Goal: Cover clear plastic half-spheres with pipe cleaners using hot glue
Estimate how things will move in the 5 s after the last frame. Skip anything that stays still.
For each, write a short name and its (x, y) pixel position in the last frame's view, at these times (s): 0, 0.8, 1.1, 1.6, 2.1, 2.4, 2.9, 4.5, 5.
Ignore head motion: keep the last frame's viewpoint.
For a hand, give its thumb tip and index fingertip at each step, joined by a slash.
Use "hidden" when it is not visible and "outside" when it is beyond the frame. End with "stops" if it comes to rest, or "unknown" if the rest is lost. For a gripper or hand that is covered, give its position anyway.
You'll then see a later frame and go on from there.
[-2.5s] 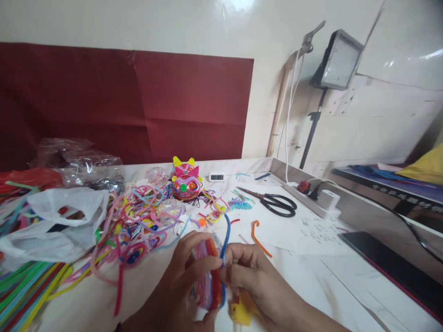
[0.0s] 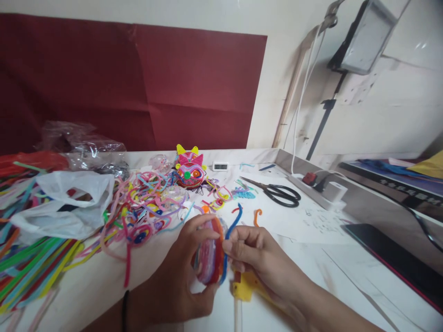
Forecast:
half-sphere covered in colorful pipe cleaners: (210, 251) (222, 218) (228, 198) (216, 202) (191, 226) (191, 230) (190, 227) (178, 219) (178, 224)
blue pipe cleaner: (227, 236) (245, 215) (257, 199) (257, 217) (236, 256) (226, 262) (206, 270) (185, 251) (189, 248)
left hand: (207, 278)/(219, 236) (197, 243)/(203, 248) (222, 239)/(226, 240) (228, 236)/(227, 236) unknown
right hand: (218, 244)/(232, 257) (240, 218)/(245, 234) (252, 204)/(251, 221) (253, 221)/(237, 237) (213, 271)/(197, 291) (214, 274)/(203, 287) (240, 294)/(232, 290) unknown

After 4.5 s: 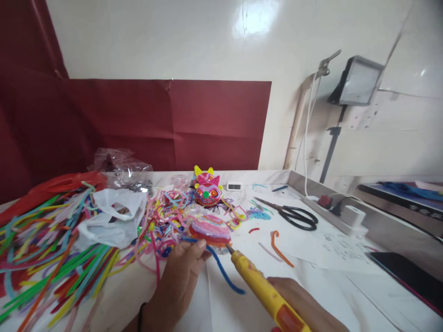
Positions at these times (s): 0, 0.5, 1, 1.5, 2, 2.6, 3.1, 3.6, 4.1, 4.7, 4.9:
half-sphere covered in colorful pipe cleaners: (210, 231) (208, 237) (206, 236) (207, 235) (202, 231) (196, 227) (202, 232) (212, 235) (217, 237) stops
blue pipe cleaner: (217, 260) (218, 259) (217, 260) (209, 252) (209, 253) (210, 250) (218, 256) (226, 257) (232, 262) stops
yellow hot glue gun: hidden hidden (265, 305) (270, 314) (280, 331) stops
left hand: (210, 242)/(207, 246) (216, 251)/(205, 262) (216, 248)/(213, 251) (213, 246)/(218, 240) (205, 241)/(204, 256) (202, 243)/(208, 243) (208, 248)/(215, 246) (209, 251)/(215, 252) (202, 247)/(217, 242) (204, 247)/(214, 242) (207, 247)/(215, 242)

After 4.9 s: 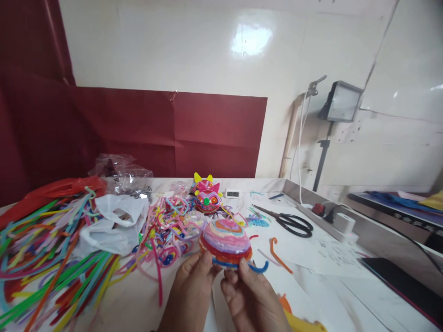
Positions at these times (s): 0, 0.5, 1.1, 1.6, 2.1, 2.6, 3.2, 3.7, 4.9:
half-sphere covered in colorful pipe cleaners: (226, 242) (225, 240) (226, 240) (227, 241) (237, 242) (247, 262) (244, 283) (235, 285) (241, 289)
blue pipe cleaner: (240, 267) (238, 262) (240, 262) (242, 266) (257, 264) (272, 277) (265, 283) (257, 279) (260, 277)
left hand: (216, 250)/(221, 246) (214, 247)/(224, 247) (212, 247)/(225, 246) (219, 251)/(222, 251) (219, 250)/(200, 231) (236, 286)/(235, 232) (240, 323)/(256, 274) (226, 323)/(250, 283) (241, 318)/(261, 298)
right hand: (240, 260)/(237, 260) (240, 256)/(236, 257) (241, 258)/(238, 261) (243, 257)/(239, 258) (253, 256)/(251, 274) (269, 266)/(274, 300) (262, 276)/(269, 312) (253, 260)/(254, 300) (257, 265)/(263, 292)

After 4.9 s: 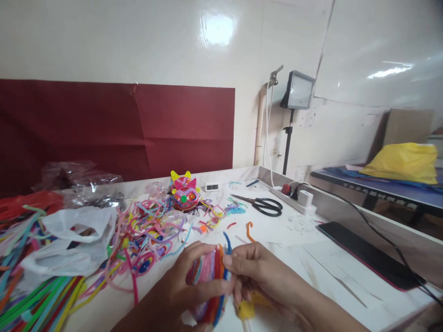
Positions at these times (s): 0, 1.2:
half-sphere covered in colorful pipe cleaners: (210, 284) (198, 267)
blue pipe cleaner: (227, 267) (202, 251)
left hand: (214, 310)/(228, 287) (203, 289)/(201, 248)
right hand: (222, 257)/(232, 280) (276, 304)/(257, 284)

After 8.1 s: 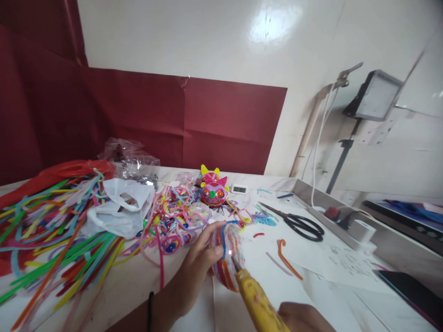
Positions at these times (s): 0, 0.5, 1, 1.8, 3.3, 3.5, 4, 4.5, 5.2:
blue pipe cleaner: (224, 239) (223, 238) (226, 240) (230, 244) (232, 250) (232, 250) (233, 249) (233, 249) (238, 248)
yellow hot glue gun: hidden hidden (272, 312) (273, 322) stops
left hand: (220, 246)/(224, 225) (219, 245)/(223, 223) (221, 250)/(224, 227) (226, 255)/(228, 228) (221, 263)/(230, 230) (220, 267)/(231, 232) (220, 267)/(232, 233) (217, 271)/(234, 235) (216, 276)/(237, 239)

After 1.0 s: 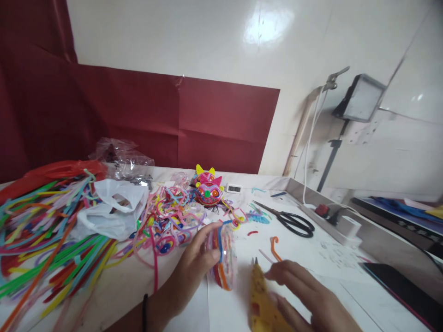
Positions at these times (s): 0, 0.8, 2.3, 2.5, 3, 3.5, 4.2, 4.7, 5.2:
blue pipe cleaner: (220, 239) (223, 243) (226, 249) (226, 249) (227, 248) (227, 248) (232, 247) stops
yellow hot glue gun: (265, 308) (266, 318) stops
left hand: (215, 249)/(219, 226) (220, 254)/(222, 228) (215, 263)/(224, 229) (214, 266)/(225, 232) (214, 266)/(226, 233) (212, 270)/(228, 234) (211, 275)/(231, 238) (210, 276)/(231, 241) (212, 279)/(234, 244)
right hand: (268, 286)/(262, 288) (221, 253)/(230, 271) (230, 262)/(236, 270) (229, 264)/(239, 270) (228, 257)/(233, 268) (231, 264)/(238, 269) (239, 264)/(239, 272) (241, 264)/(241, 274) (237, 262)/(244, 272)

